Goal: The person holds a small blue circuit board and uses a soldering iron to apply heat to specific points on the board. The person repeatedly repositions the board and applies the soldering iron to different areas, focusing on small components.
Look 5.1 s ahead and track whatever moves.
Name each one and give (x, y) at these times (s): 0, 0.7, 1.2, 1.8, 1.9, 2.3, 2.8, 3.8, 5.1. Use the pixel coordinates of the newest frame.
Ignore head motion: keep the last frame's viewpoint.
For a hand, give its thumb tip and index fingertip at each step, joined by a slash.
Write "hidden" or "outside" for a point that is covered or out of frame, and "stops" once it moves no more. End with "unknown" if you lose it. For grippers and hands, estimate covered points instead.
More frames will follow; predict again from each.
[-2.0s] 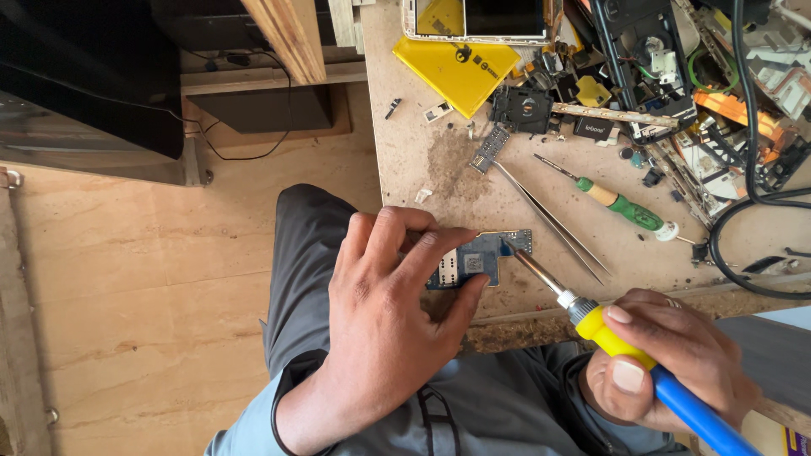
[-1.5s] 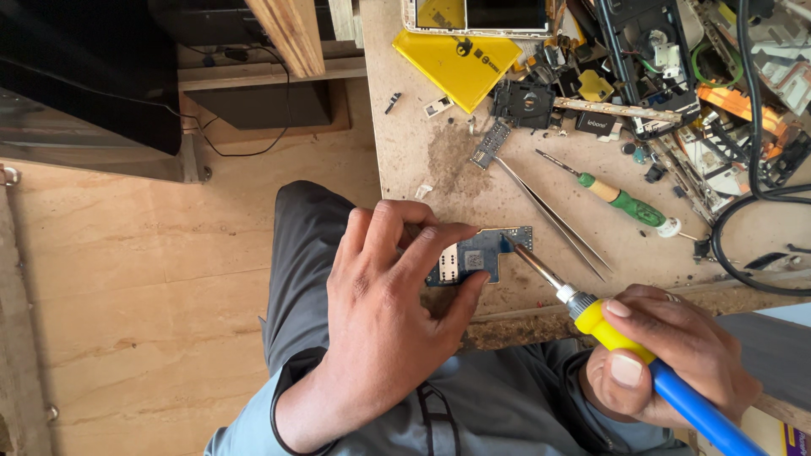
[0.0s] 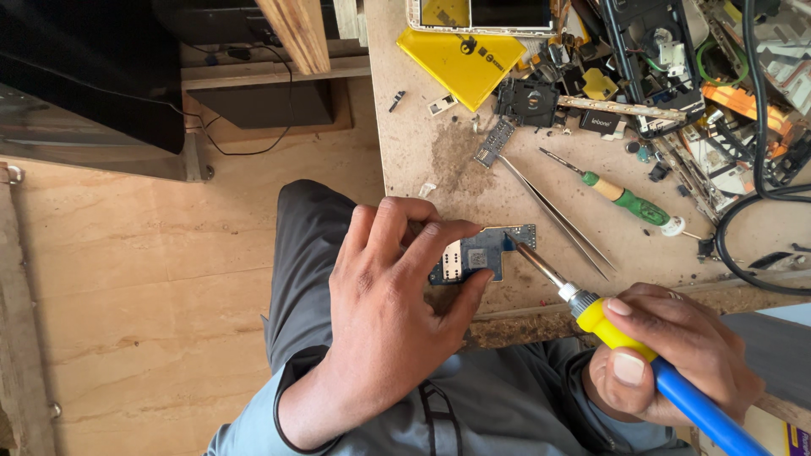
right hand: (626, 344)/(630, 300) (629, 351)/(623, 293) (632, 350)/(624, 294) (632, 350)/(626, 295) (631, 349)/(626, 295) (636, 348)/(629, 293) (636, 351)/(632, 296) (628, 353)/(635, 299) (609, 344)/(620, 304)

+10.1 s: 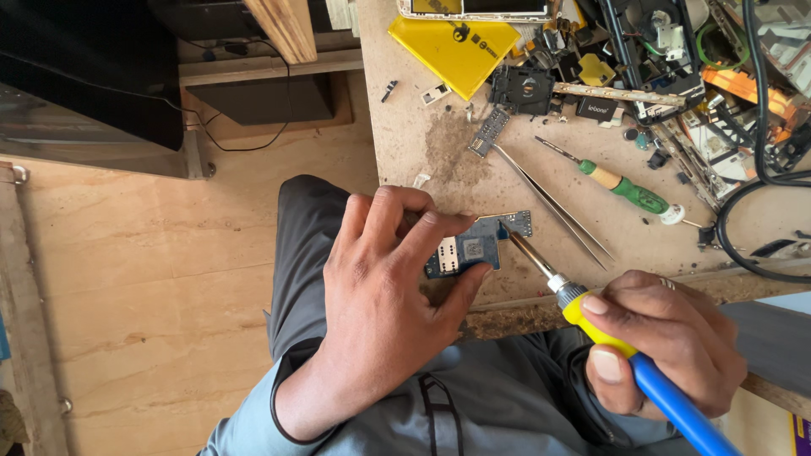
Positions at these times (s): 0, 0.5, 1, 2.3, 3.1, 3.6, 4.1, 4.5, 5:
right hand: (603, 335)/(608, 294) (612, 337)/(620, 290) (616, 338)/(625, 292) (616, 337)/(623, 293) (617, 338)/(622, 294) (608, 330)/(616, 294) stops

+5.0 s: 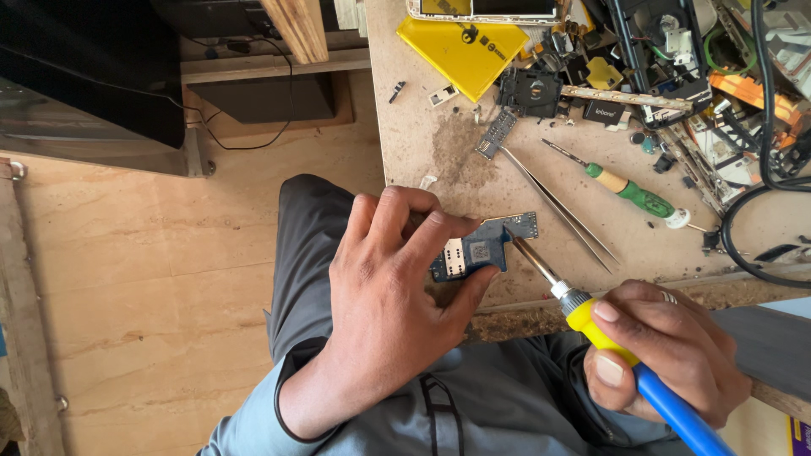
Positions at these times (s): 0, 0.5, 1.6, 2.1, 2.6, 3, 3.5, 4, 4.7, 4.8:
small blue circuit board: (479, 246) hidden (478, 245) (480, 245) (480, 246) (479, 247) (479, 250) (503, 257) (497, 222) (497, 222)
blue and yellow soldering iron: (599, 332) (602, 332) (599, 332) (598, 332) (597, 337) (605, 340) (644, 354) (737, 373) (721, 361) (714, 359)
right hand: (612, 332)/(619, 301) (617, 337)/(623, 303) (611, 333)/(618, 301) (607, 339)/(616, 307) (602, 337)/(610, 304) (624, 344)/(630, 309) (668, 389)/(667, 328) (784, 442)/(764, 360) (775, 410)/(755, 344) (769, 407)/(750, 343)

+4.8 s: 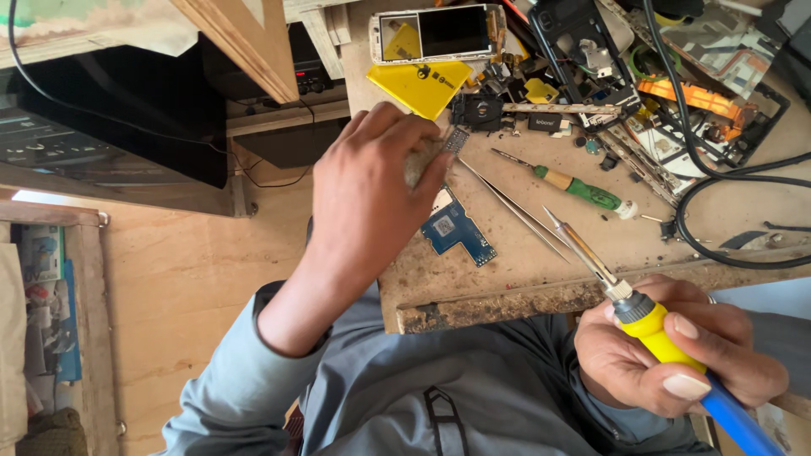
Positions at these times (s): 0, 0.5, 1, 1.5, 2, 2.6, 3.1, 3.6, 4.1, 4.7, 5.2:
blue and yellow soldering iron: (663, 338) (657, 339) (658, 341) (637, 304) (532, 282) (517, 296) (502, 272) (531, 273) (523, 265) (514, 252) (520, 254)
small metal SIM card slot: (455, 141) (459, 129) (440, 138) (412, 188) (432, 224) (455, 267) (461, 279) (471, 286) (464, 281) (433, 204) (440, 204)
left hand: (449, 160)/(433, 136) (453, 150)/(441, 144) (420, 153)/(427, 125) (395, 198)/(408, 177) (424, 268)/(449, 253) (445, 274)/(439, 219) (451, 290)/(439, 230) (450, 309)/(452, 271) (452, 295)/(444, 262) (432, 222)/(418, 198) (439, 221)/(429, 191)
right hand: (708, 378)/(700, 323) (702, 385)/(697, 327) (698, 381)/(693, 326) (609, 344)/(634, 301) (485, 295)/(507, 280) (462, 312)/(475, 295) (462, 304)/(487, 273) (476, 297)/(511, 272) (477, 293)/(508, 255) (464, 284)/(493, 240) (468, 282)/(499, 240)

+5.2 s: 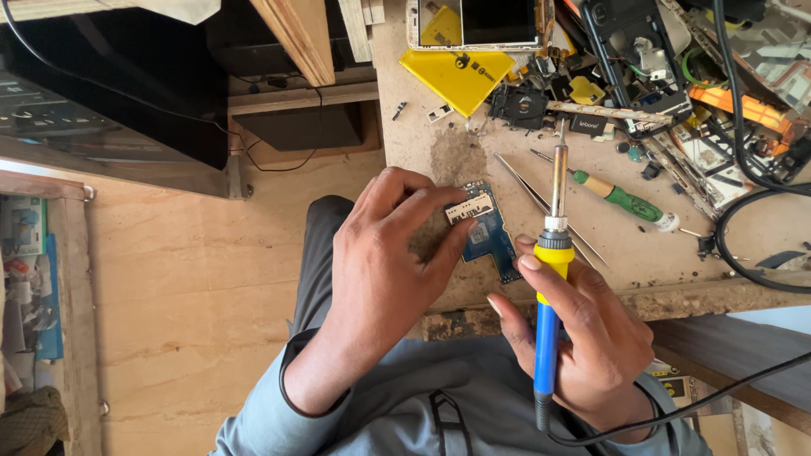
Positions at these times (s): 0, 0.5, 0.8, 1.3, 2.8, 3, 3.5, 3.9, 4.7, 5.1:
small blue circuit board: (487, 232) (487, 232) (487, 232) (487, 232) (485, 237) (489, 238) (496, 237) (490, 216) (501, 226) (499, 227)
blue and yellow soldering iron: (553, 266) (547, 259) (546, 260) (555, 266) (622, 359) (616, 354) (597, 343) (579, 364) (567, 356) (570, 353)
left hand: (466, 227)/(459, 195) (467, 222)/(462, 199) (470, 218)/(463, 197) (472, 222)/(465, 196) (480, 240)/(479, 204) (473, 233)/(478, 209) (471, 228)/(479, 207) (469, 224)/(473, 201) (475, 232)/(479, 206) (477, 233)/(477, 207)
right hand: (493, 291)/(534, 251) (487, 288)/(525, 245) (487, 288)/(525, 247) (497, 288)/(537, 249) (616, 360)/(633, 336) (630, 369)/(641, 333) (600, 348)/(621, 319) (585, 351)/(583, 342) (549, 357)/(568, 326) (550, 358)/(567, 320)

